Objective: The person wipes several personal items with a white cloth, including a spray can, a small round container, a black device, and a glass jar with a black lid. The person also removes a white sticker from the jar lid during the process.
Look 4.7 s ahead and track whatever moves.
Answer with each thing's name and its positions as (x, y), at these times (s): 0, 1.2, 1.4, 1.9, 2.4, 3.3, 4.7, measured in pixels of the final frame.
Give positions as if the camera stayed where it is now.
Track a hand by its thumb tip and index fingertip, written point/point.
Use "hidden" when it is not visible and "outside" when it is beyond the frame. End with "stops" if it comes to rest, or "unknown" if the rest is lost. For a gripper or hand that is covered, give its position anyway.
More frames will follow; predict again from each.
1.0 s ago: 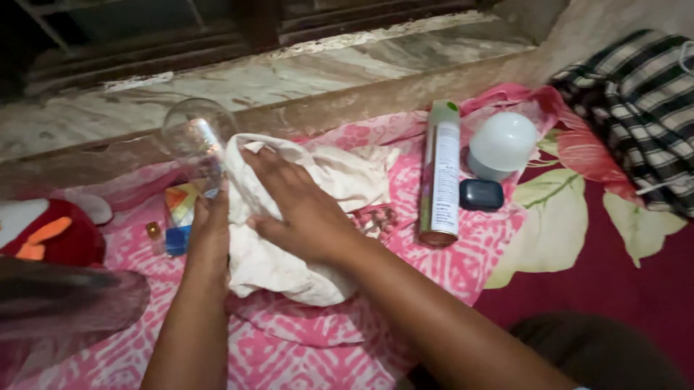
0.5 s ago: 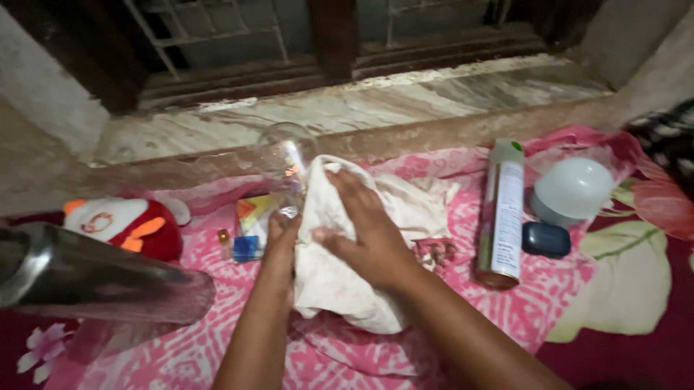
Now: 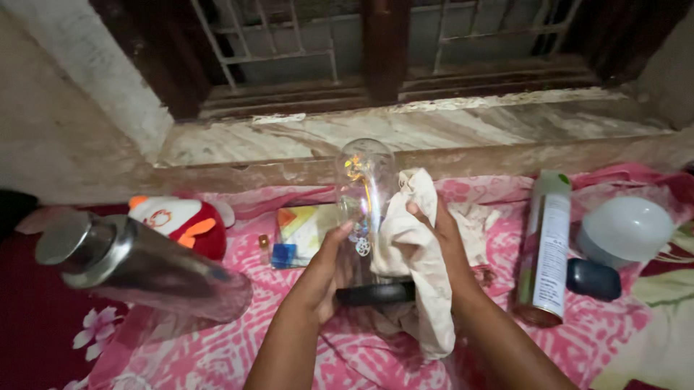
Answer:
glass dome jar with black lid: (368, 222) (396, 248) (357, 215) (355, 201) (359, 198) (306, 172) (261, 191)
white wiping cloth: (418, 255) (485, 242) (407, 259) (387, 242) (425, 242) (411, 262) (370, 232)
left hand: (345, 224)/(370, 228) (382, 269)/(377, 203) (358, 233)/(336, 187) (345, 209)/(344, 190) (367, 210)/(340, 183) (354, 211)/(294, 178) (315, 202)/(264, 201)
right hand: (412, 206)/(408, 186) (441, 200)/(436, 177) (369, 231)/(393, 185) (379, 208)/(401, 177) (400, 205)/(405, 184) (370, 225)/(362, 214) (377, 233)/(379, 222)

